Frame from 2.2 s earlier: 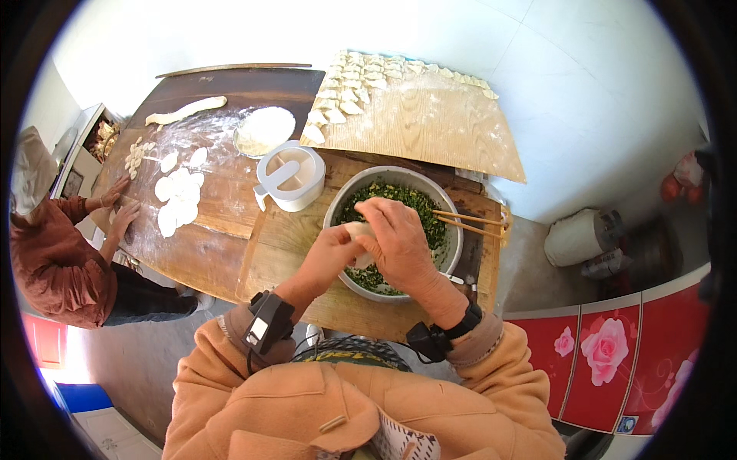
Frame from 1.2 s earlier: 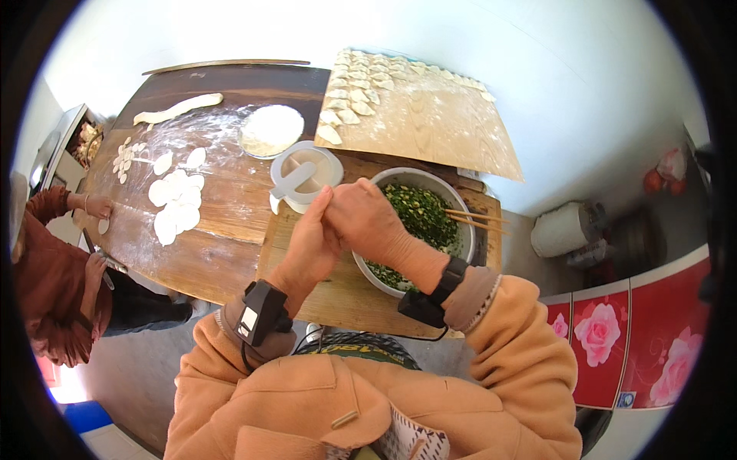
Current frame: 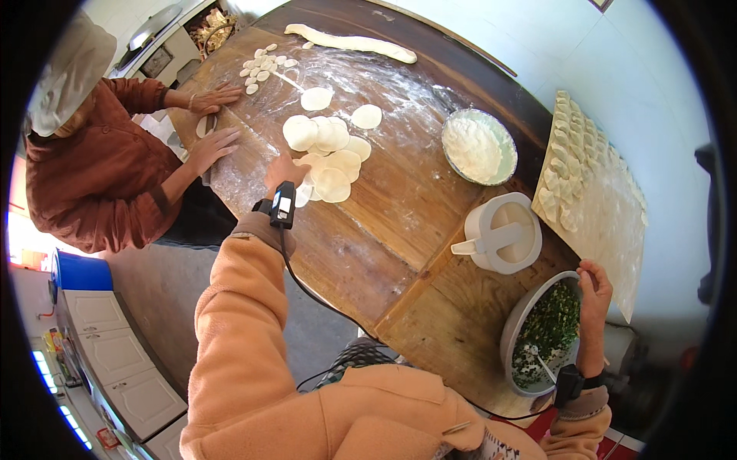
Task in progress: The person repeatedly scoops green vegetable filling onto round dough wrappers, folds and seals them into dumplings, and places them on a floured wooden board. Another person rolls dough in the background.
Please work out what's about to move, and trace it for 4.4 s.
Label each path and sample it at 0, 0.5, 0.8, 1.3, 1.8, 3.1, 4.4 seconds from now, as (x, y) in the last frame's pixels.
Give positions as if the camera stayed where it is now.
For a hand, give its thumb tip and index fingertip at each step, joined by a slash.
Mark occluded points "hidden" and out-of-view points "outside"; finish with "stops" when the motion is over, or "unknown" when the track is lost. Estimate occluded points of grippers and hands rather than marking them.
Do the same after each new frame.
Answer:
dumpling dough wrapper: hidden (352, 221) (359, 232) (466, 317) (510, 362) (499, 342) (489, 349)
small stack of dough wrappers: (329, 184) (358, 250) (368, 262) stops
metal spoon: (542, 363) (542, 363) (542, 363) (542, 363) (525, 342) hidden (535, 335)
left hand: (306, 167)/(294, 163) (345, 227)/(340, 223) (350, 221)/(348, 218) (451, 300)/(460, 299) (532, 332)/(548, 345) (479, 338)/(494, 323) (505, 333)/(509, 328)
right hand: (584, 273)/(584, 263) (578, 273)/(576, 264) (580, 297)/(578, 290) (541, 373)/(540, 365) (535, 364)/(538, 359) (516, 341)/(502, 330) (544, 354)/(543, 346)

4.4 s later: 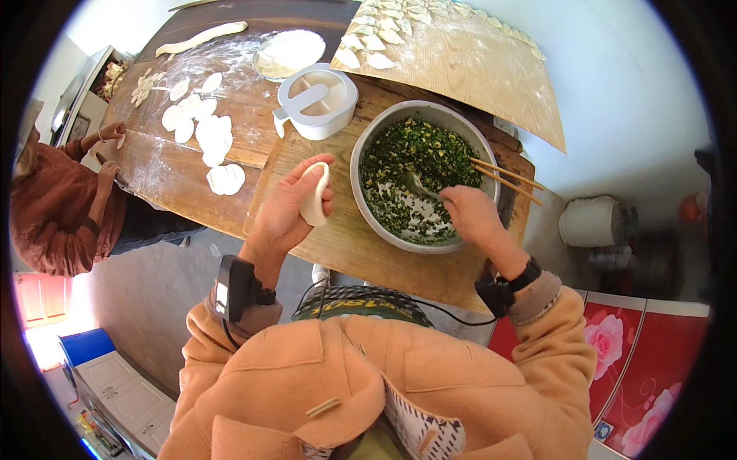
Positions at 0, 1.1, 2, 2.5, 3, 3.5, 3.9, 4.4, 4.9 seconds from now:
dumpling dough wrapper: (314, 193) (355, 204) (393, 166) (382, 166) (394, 178) (396, 180) (395, 178) (401, 182) (394, 186)
metal spoon: (426, 191) (416, 222) (414, 179) (423, 206) (417, 219) stops
left hand: (313, 167)/(335, 168) (348, 188)/(360, 183) (368, 151)/(390, 147) (359, 143)/(388, 144) (394, 170)/(414, 167) (384, 161)/(407, 166) (377, 151)/(409, 159) (395, 171)/(416, 165) (411, 206)/(412, 151)
right hand: (445, 206)/(441, 199) (428, 232)/(423, 230) (439, 219)/(433, 187) (447, 220)/(444, 204) (410, 181)/(413, 177) (422, 175)/(422, 160) (420, 186)/(417, 181) (418, 185)/(423, 177) (420, 185)/(423, 178)

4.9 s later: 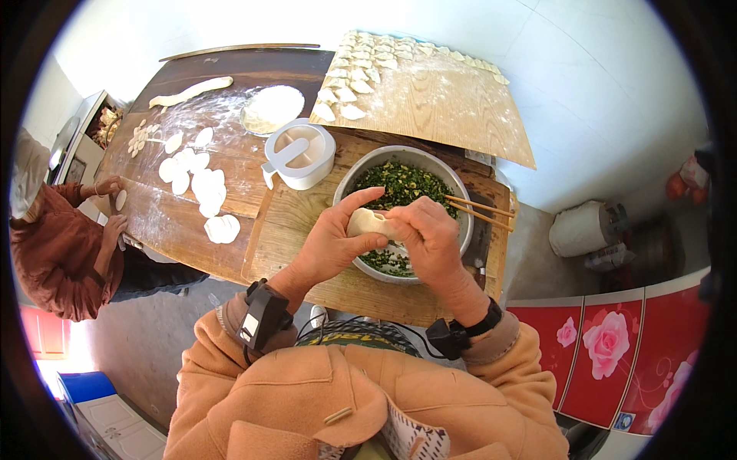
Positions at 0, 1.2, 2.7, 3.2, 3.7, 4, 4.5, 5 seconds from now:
dumpling dough wrapper: (370, 224) (384, 222) hidden hidden (531, 153) (513, 95) (485, 73) (504, 80)
left hand: (387, 240)/(383, 192) (389, 241)/(386, 195) (449, 253)/(472, 265) (498, 260)/(505, 258) (518, 238)/(501, 227) (542, 271)/(530, 255) (538, 256)/(519, 248) (509, 274)/(491, 265)
right hand: (391, 221)/(394, 214) (388, 215)/(392, 212) (457, 292)/(455, 278) (511, 289)/(508, 278) (531, 149)/(517, 148) (508, 100)/(505, 89) (486, 73)/(490, 67) (524, 113)/(522, 107)

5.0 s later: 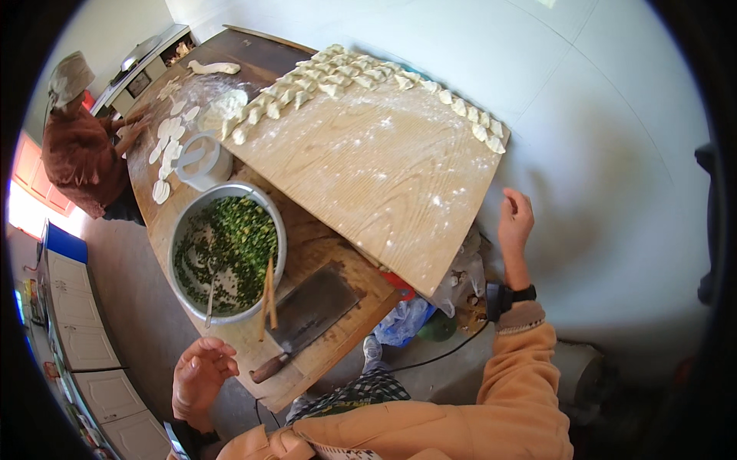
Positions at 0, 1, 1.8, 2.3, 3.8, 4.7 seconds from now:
dumpling dough wrapper: hidden hidden (169, 197) (183, 246) (136, 217) (166, 257)
metal spoon: (212, 293) (212, 293) (212, 293) (212, 293) (208, 264) (226, 265)
left hand: (193, 359)/(215, 344) (156, 215)/(158, 209) (165, 195)/(170, 190) (176, 236)/(178, 233) (127, 203)/(148, 197) (163, 239)/(172, 241)
right hand: (508, 202)/(507, 193) (346, 378)/(345, 372) (185, 320)/(190, 315) (183, 313)/(186, 307) (210, 272)/(218, 265) (237, 282)/(235, 279)

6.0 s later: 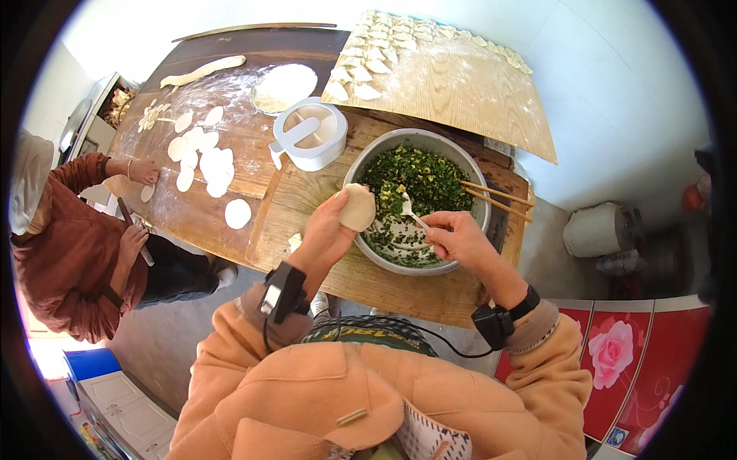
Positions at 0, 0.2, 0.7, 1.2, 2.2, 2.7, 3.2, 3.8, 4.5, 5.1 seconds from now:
dumpling dough wrapper: (356, 207) (378, 202) (381, 196) (385, 201) (375, 215) (359, 205) (359, 213) (357, 214) (355, 211) (370, 220)
metal spoon: (416, 216) (415, 213) (408, 211) (411, 228) (397, 232) (387, 236) stops
left hand: (343, 192)/(360, 188) (359, 185)/(378, 181) (354, 183)/(378, 175) (364, 182)/(391, 177) (362, 197)/(388, 199) (338, 186)/(372, 184) (340, 193)/(372, 189) (334, 193)/(363, 189) (338, 189)/(366, 182) (369, 221)/(381, 194)
right hand: (427, 234)/(416, 227) (424, 234)/(416, 222) (436, 244)/(423, 216) (434, 253)/(421, 241) (380, 205)/(385, 201) (397, 207)/(390, 196) (384, 221)/(383, 213) (392, 210)/(388, 204) (377, 202)/(377, 198) (379, 210)/(376, 198)

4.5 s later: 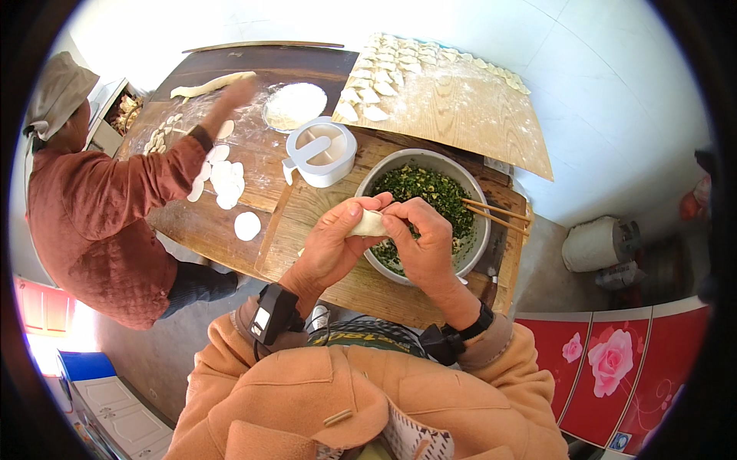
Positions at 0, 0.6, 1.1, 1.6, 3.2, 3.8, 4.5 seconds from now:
dumpling dough wrapper: (368, 224) (381, 234) (374, 231) (377, 231) hidden (403, 107) hidden
left hand: (353, 204)/(378, 199) (381, 234)/(391, 210) (392, 246)/(390, 203) (390, 246)/(381, 200) (324, 187)/(350, 191) (257, 233)/(266, 232) (306, 258)/(312, 247)
right hand: (389, 216)/(388, 213) (390, 223)/(387, 213) (391, 227)/(390, 220) (383, 226)/(388, 220) (369, 179)/(360, 173) (404, 109)/(405, 104) (345, 253)/(340, 245)

